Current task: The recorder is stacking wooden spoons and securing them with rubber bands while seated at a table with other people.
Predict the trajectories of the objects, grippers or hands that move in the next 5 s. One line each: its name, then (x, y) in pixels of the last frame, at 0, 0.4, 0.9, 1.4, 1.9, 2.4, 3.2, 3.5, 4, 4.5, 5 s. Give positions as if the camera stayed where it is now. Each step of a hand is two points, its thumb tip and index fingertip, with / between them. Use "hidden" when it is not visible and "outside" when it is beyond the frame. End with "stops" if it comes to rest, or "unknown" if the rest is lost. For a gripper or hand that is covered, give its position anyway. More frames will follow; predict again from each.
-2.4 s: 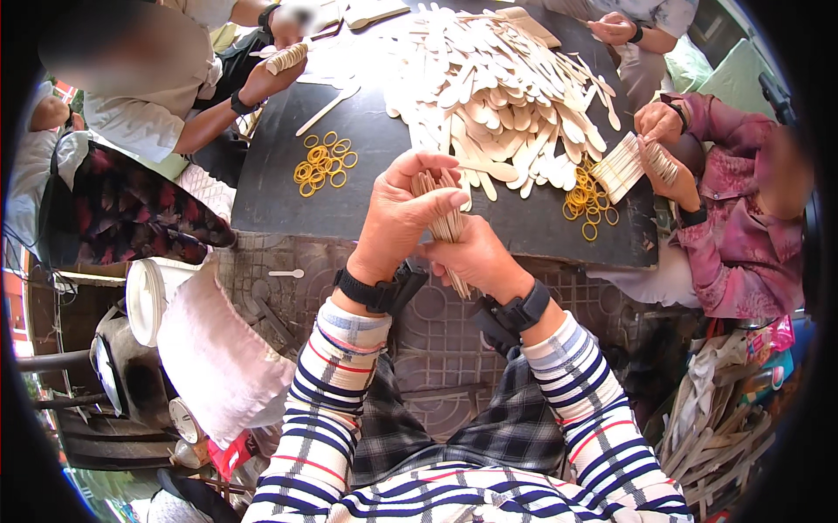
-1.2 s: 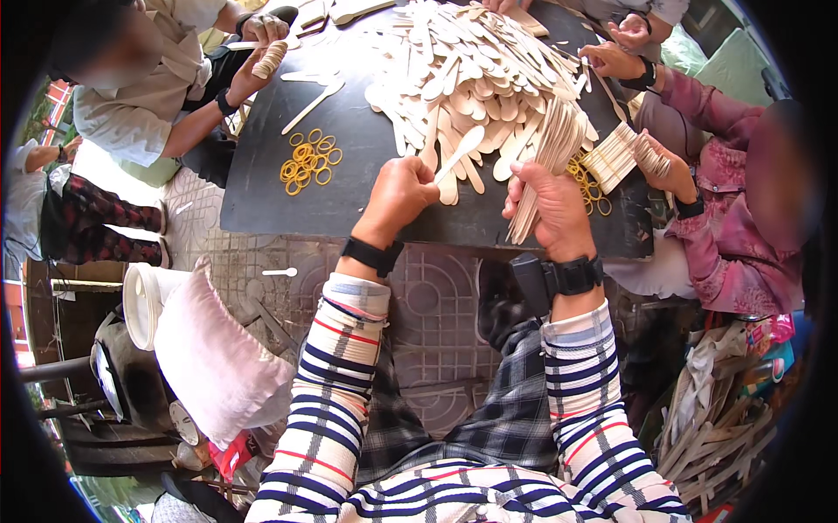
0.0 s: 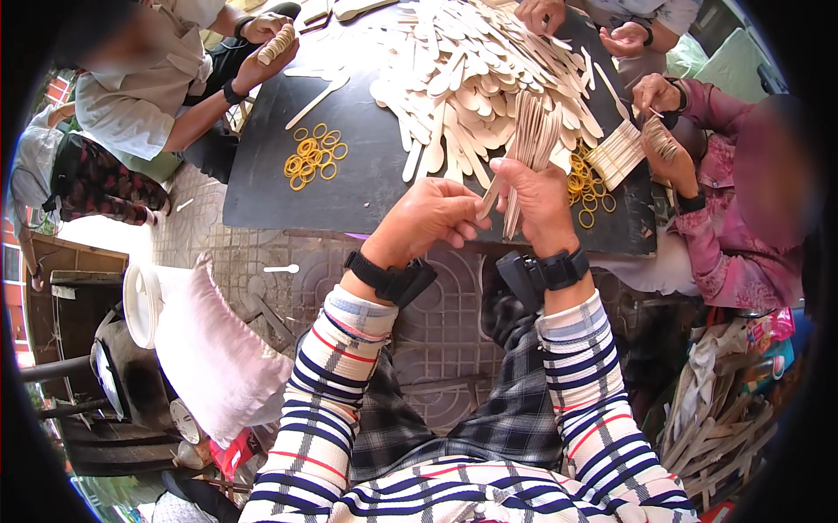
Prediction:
bundle of wooden spoons: (528, 157) (531, 156) (504, 308) (495, 422) (483, 469) (473, 475) (477, 461) (489, 447) (565, 430) (516, 416) (520, 409)
wooden spoon: (491, 195) (509, 167) (478, 286) hidden hidden hidden hidden hidden hidden hidden hidden
left hand: (478, 198)/(482, 206) (491, 215)/(489, 216) (478, 350)/(471, 348) (465, 451)/(454, 450) (409, 441)/(407, 437) (419, 431)/(417, 425) (435, 425)/(432, 415) (438, 425)/(434, 416) (459, 418)/(453, 410) (458, 414)/(451, 409) (469, 425)/(467, 419)
right hand: (497, 163)/(498, 166) (503, 161)/(505, 161) (470, 316)/(471, 312) (458, 428)/(461, 425) (447, 471)/(452, 467) (438, 477)/(444, 475) (445, 465)/(449, 467) (454, 453)/(459, 457) (529, 437)/(530, 439) (493, 432)/(492, 434) (495, 426)/(493, 428)

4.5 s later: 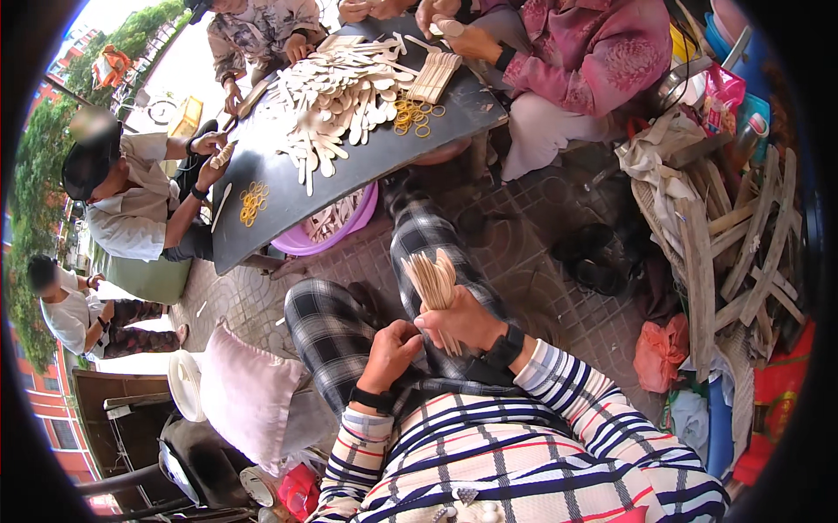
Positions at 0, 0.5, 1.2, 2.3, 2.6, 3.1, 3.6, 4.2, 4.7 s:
bundle of wooden spoons: (436, 295) (439, 291) (445, 287) (460, 274) (460, 272) (442, 198) (385, 196) (379, 192) (374, 197)
wooden spoon: hidden hidden hidden (318, 144) (323, 147) (337, 166) (374, 219) (368, 201) hidden
left hand: (420, 337)/(415, 337) (423, 336)/(421, 333) (354, 185)/(354, 183) (322, 167)/(317, 168) (316, 168)/(314, 169) (301, 173)/(302, 171) (350, 181)/(356, 177) (353, 170)/(363, 149) (377, 168)/(373, 143)
right hand: (421, 318)/(426, 323) (422, 313)/(426, 318) (430, 313)/(436, 313) (447, 298)/(453, 300) (447, 296)/(454, 299) (427, 224)/(432, 226) (372, 213)/(377, 216) (365, 213)/(371, 210) (365, 216)/(370, 211)

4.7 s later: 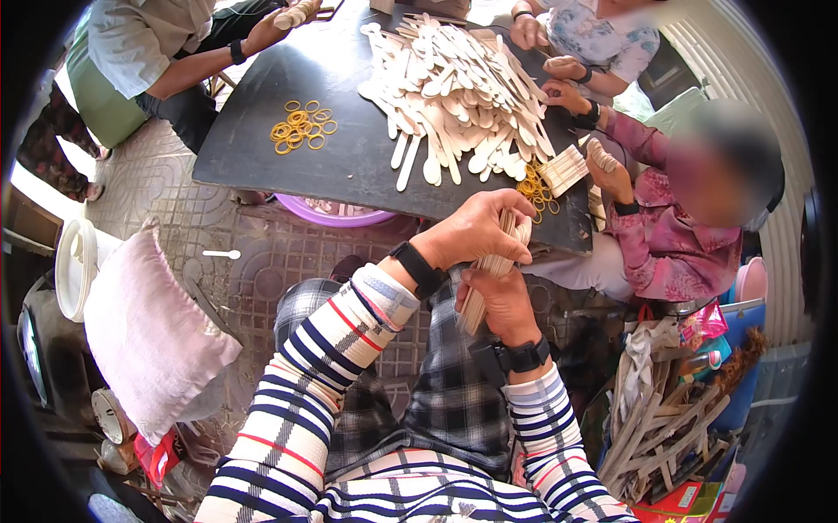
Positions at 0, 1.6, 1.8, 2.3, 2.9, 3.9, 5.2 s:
bundle of wooden spoons: (495, 265) (506, 175) (508, 174) (510, 198) (476, 230) (474, 229) (532, 258)
wooden spoon: hidden hidden hidden (383, 105) (383, 105) (357, 136) (357, 139)
left hand: (531, 252)/(534, 219) (513, 183)/(519, 163) (519, 183)/(522, 164) (538, 194)/(526, 177) (432, 151)/(421, 122) (384, 116)/(386, 114) (419, 212)/(440, 218)
right hand: (468, 273)/(469, 267) (488, 173)/(483, 157) (472, 183)/(477, 163) (467, 221)/(469, 216) (443, 247)/(447, 248) (442, 244)/(445, 246) (498, 256)/(500, 253)

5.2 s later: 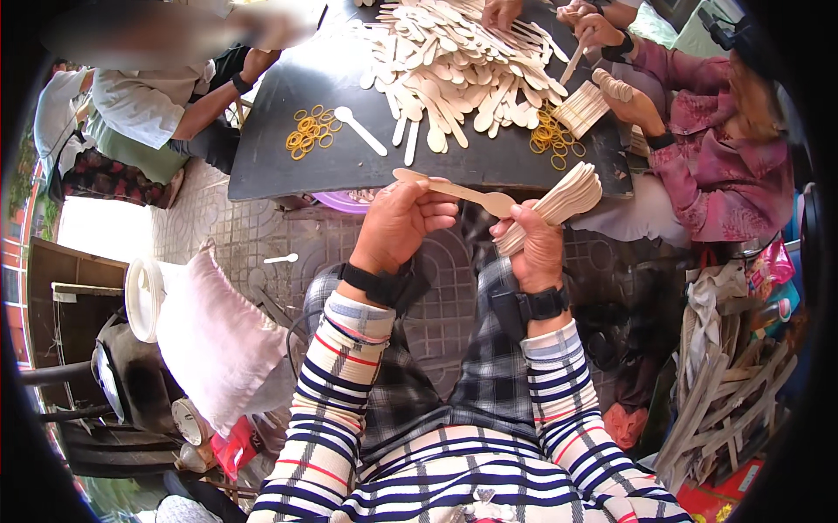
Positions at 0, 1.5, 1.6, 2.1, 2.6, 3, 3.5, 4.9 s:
bundle of wooden spoons: (553, 207) (566, 267) (568, 269) (573, 270) (572, 268) (564, 256) (579, 295) (529, 328)
wooden spoon with dark spot: hidden hidden hidden hidden (403, 129) (451, 180) (547, 307) (479, 314)
left hand: (419, 181)/(444, 183) (399, 161)/(394, 170) (430, 139)/(417, 147) (427, 128)/(417, 129) (399, 143)/(398, 143) (425, 245)/(423, 246) (506, 371)/(505, 366) (482, 306)/(492, 293)
right hand: (515, 210)/(518, 208) (533, 281)/(539, 279) (532, 282)/(538, 281) (538, 286)/(540, 285) (536, 285)/(539, 282) (528, 271)/(533, 266) (550, 317)/(539, 300) (502, 365)/(499, 353)

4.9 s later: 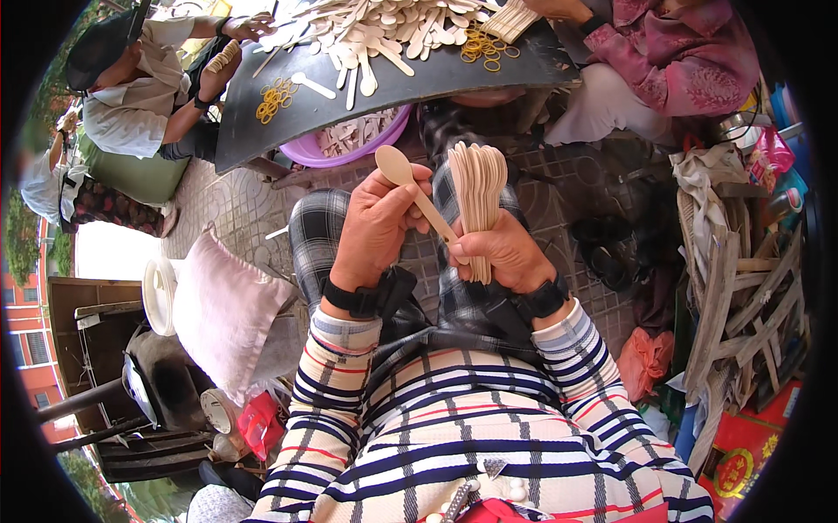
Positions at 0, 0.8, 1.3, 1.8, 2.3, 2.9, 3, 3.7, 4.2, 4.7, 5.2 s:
bundle of wooden spoons: (478, 207) (489, 203) (483, 206) (483, 223) (475, 229) (463, 239) (464, 238) (473, 234) (489, 224) (463, 238) (445, 243)
wooden spoon with dark spot: (418, 195) (422, 184) (417, 195) (431, 219) (456, 223) hidden hidden hidden hidden hidden hidden
left hand: (414, 183)/(425, 171) (450, 226)/(451, 224) (434, 214)/(438, 221) (421, 213)/(437, 203) (464, 238)/(461, 226) (472, 203)/(467, 187) (485, 203)/(471, 187) (481, 183)/(477, 177) (463, 199)/(474, 195) (467, 207)/(463, 188) (455, 213)/(450, 194)
right hand: (457, 249)/(455, 239) (462, 238)/(461, 233) (459, 242)/(459, 239) (467, 264)/(463, 257) (456, 267)/(453, 258) (450, 272)/(447, 271) (449, 271)/(446, 270) (463, 255)/(455, 260) (481, 241)/(467, 246) (444, 269)/(442, 265) (431, 276)/(434, 273)

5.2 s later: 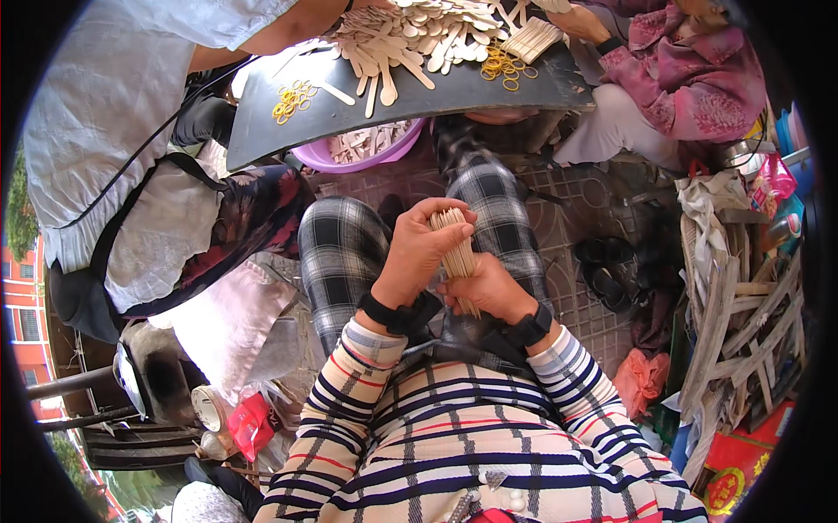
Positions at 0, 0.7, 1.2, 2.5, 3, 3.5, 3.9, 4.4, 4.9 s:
bundle of wooden spoons: (457, 255) (453, 260) (465, 253) (482, 244) (492, 245) (506, 238) (504, 242) (496, 248) (495, 253)
left hand: (469, 226)/(465, 207) (447, 216)/(451, 202) (453, 248)/(453, 238) (404, 221)/(407, 219) (443, 260)/(442, 242) (430, 251)/(439, 244) (405, 241)/(420, 221) (404, 237)/(412, 232) (418, 236)/(423, 242)
right hand: (441, 287)/(443, 284) (440, 285)/(444, 287) (447, 276)/(443, 272) (460, 267)/(457, 267) (465, 276)/(465, 279) (474, 268)/(474, 278) (476, 278)/(474, 284) (471, 284)/(466, 287) (470, 291)/(465, 292)

